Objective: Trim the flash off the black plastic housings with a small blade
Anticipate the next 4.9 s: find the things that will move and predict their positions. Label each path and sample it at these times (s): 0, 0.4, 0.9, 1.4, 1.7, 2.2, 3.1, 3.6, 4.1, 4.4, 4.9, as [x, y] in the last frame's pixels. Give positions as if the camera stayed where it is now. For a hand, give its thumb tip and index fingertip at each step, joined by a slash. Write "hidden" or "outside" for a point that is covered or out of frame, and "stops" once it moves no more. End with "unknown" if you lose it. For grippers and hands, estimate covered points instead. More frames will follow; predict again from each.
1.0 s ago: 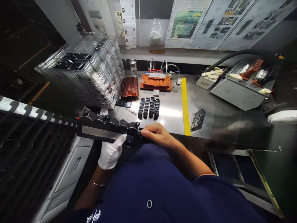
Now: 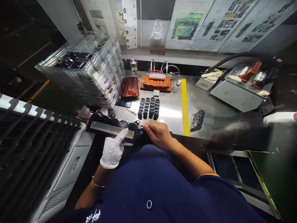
black plastic housing: [113, 129] [113, 130] [127, 127] [130, 127] [129, 127] [128, 127] [119, 121] [129, 127] [131, 128] [134, 130] [134, 133]
small trimming blade: [155, 129] [156, 130] [163, 130] [163, 128] [163, 127] [162, 126] [163, 128] [160, 122] [160, 123] [162, 121] [147, 127]
left hand: [131, 132]/[128, 128] [132, 133]/[129, 129] [137, 130]/[136, 129] [138, 129]/[139, 130] [138, 129]/[137, 131] [136, 129]/[136, 129] [121, 122]/[122, 118] [133, 129]/[135, 128] [134, 128]/[136, 127] [132, 127]/[138, 127] [128, 123]/[128, 129]
right hand: [144, 126]/[145, 132] [143, 127]/[144, 133] [149, 142]/[158, 144] [148, 135]/[155, 137] [147, 135]/[155, 137] [147, 135]/[155, 137] [151, 136]/[155, 138] [143, 147]/[152, 132] [145, 145]/[155, 135] [145, 142]/[137, 133] [138, 135]/[137, 121]

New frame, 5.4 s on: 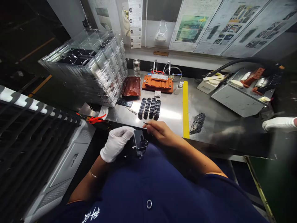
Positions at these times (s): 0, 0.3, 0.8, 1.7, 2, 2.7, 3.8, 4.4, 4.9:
small trimming blade: [146, 125] [145, 130] [145, 134] [145, 133] [148, 129] [145, 130] [148, 132] [148, 134] [150, 139]
right hand: [147, 127]/[141, 129] [147, 136]/[138, 132] [148, 139]/[139, 134] [146, 135]/[139, 134] [149, 130]/[148, 136] [145, 129]/[146, 135] [148, 132]/[149, 137] [148, 135]/[149, 139] [149, 139]/[152, 144]

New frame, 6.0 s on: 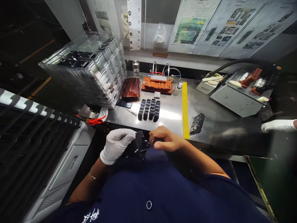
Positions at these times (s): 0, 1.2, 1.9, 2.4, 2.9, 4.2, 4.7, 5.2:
black plastic housing: [139, 145] [136, 143] [136, 142] [134, 143] [135, 142] [136, 139] [138, 138] [136, 129]
small trimming blade: [152, 141] [156, 132] [149, 140] [158, 132] [157, 133] [148, 133] [155, 133] [146, 125]
left hand: [136, 135]/[138, 138] [132, 129]/[132, 131] [133, 125]/[133, 131] [134, 123]/[133, 130] [133, 122]/[132, 131] [130, 125]/[130, 128] [132, 125]/[131, 128] [138, 129]/[136, 125]
right hand: [154, 149]/[154, 149] [142, 146]/[152, 140] [148, 142]/[152, 145] [146, 130]/[147, 133] [146, 131]/[146, 134] [151, 137]/[149, 142] [143, 150]/[154, 145] [145, 123]/[147, 127]

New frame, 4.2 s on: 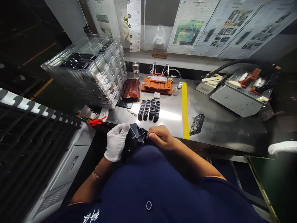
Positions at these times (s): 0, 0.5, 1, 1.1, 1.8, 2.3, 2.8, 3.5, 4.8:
black plastic housing: [135, 138] [137, 137] [135, 129] [134, 127] [136, 126] [167, 113] [160, 109] stops
black plastic housing: [197, 124] [197, 124] [197, 124] [197, 124] [197, 124] [197, 124] [201, 123] [140, 132] [134, 136]
small trimming blade: [148, 133] [155, 132] [145, 124] [144, 124] [148, 133] [184, 138] [210, 141] [161, 116] [158, 116]
left hand: [130, 124]/[130, 127] [132, 124]/[131, 128] [138, 129]/[136, 124] [138, 129]/[136, 123] [136, 123]/[134, 120] [139, 128]/[135, 125] [138, 131]/[135, 129] [142, 121]/[141, 115] [133, 127]/[133, 118]
right hand: [150, 136]/[149, 142] [142, 149]/[154, 144] [145, 122]/[147, 126] [145, 121]/[147, 125] [140, 141]/[140, 135] [165, 116]/[166, 116] [197, 122]/[201, 124] [157, 113]/[156, 116] [143, 112]/[147, 116]

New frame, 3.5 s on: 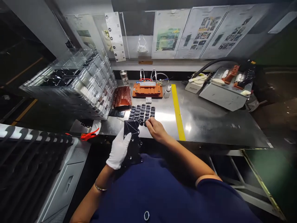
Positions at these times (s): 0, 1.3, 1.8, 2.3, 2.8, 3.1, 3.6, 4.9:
black plastic housing: [132, 142] [125, 149] [123, 147] [122, 147] [122, 146] [120, 145] [121, 146] [121, 150]
small trimming blade: [150, 123] [146, 125] [146, 132] [146, 133] [146, 133] [143, 139] [142, 140] [145, 138]
left hand: [131, 132]/[130, 125] [121, 140]/[122, 131] [118, 139]/[118, 130] [117, 139]/[116, 129] [117, 138]/[116, 128] [115, 137]/[112, 128] [115, 138]/[112, 129] [123, 144]/[127, 134]
right hand: [146, 122]/[146, 125] [131, 123]/[136, 126] [130, 135]/[136, 137] [131, 134]/[136, 136] [131, 133]/[136, 136] [129, 136]/[133, 140] [128, 137]/[132, 141] [128, 133]/[140, 133]

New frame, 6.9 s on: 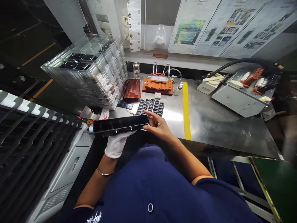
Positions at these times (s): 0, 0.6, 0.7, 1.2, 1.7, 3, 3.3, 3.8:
black plastic housing: [120, 125] [109, 120] [109, 123] [113, 123] [105, 117] hidden [134, 134] [129, 142]
small trimming blade: [154, 123] [140, 124] [139, 125] [140, 126] [142, 126] [151, 126] [155, 110] [162, 114]
right hand: [142, 125]/[142, 116] [140, 123]/[139, 125] [138, 125]/[139, 128] [141, 126]/[141, 130] [141, 128]/[140, 126] [139, 129]/[137, 128] [145, 110]/[144, 110] [151, 121]/[149, 120]

